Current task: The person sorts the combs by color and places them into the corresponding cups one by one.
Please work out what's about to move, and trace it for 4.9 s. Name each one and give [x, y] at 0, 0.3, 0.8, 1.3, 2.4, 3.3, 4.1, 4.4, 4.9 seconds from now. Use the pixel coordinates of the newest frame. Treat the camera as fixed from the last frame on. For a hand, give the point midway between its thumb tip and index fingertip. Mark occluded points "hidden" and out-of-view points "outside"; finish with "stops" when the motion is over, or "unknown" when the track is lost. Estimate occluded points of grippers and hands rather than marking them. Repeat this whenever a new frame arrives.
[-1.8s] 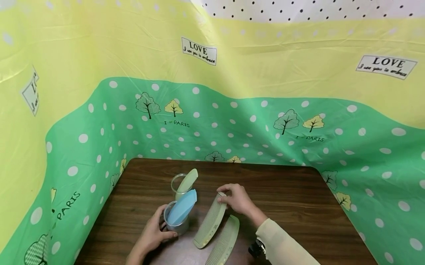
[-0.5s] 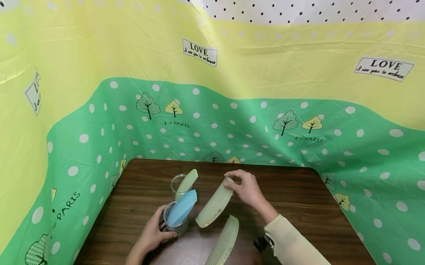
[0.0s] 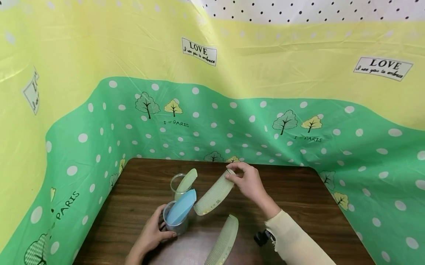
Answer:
pale green comb: [215, 194] [215, 189] [211, 183] [203, 177] [193, 177] [188, 180] [185, 181] stops
right hand: [232, 173] [232, 169] [229, 163] [222, 160] [210, 162] [202, 162] [197, 164] stops

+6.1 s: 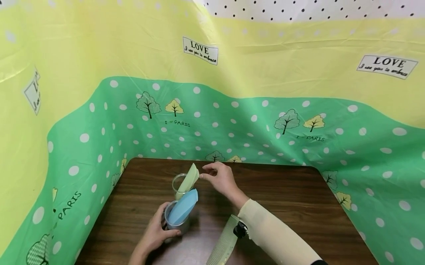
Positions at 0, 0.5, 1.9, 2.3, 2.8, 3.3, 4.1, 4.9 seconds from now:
right hand: [207, 173] [213, 177] [228, 198] [233, 205] [236, 216] [237, 222] [238, 224] [239, 226]

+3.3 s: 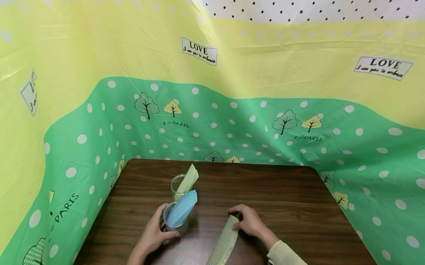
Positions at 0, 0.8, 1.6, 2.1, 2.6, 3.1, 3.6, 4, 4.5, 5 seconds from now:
pale green comb: [224, 243] [223, 243] [219, 241] [219, 239] [220, 238] [219, 237] [219, 230] [220, 225] [221, 216] [220, 207]
right hand: [237, 222] [237, 225] [239, 227] [238, 220] [238, 216] [238, 215] [240, 212] [242, 208] [243, 200] [244, 192]

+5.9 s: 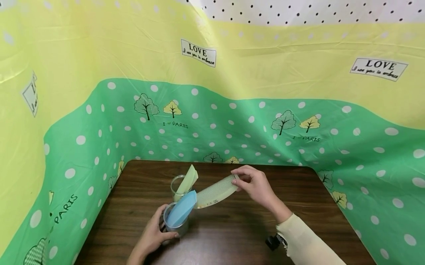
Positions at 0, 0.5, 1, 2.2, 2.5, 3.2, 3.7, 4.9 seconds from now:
pale green comb: [216, 193] [213, 188] [206, 183] [195, 178] [194, 178] [189, 180] [187, 181] [186, 183]
right hand: [238, 179] [235, 175] [230, 169] [215, 164] [211, 165] [202, 165] [200, 165] [197, 167]

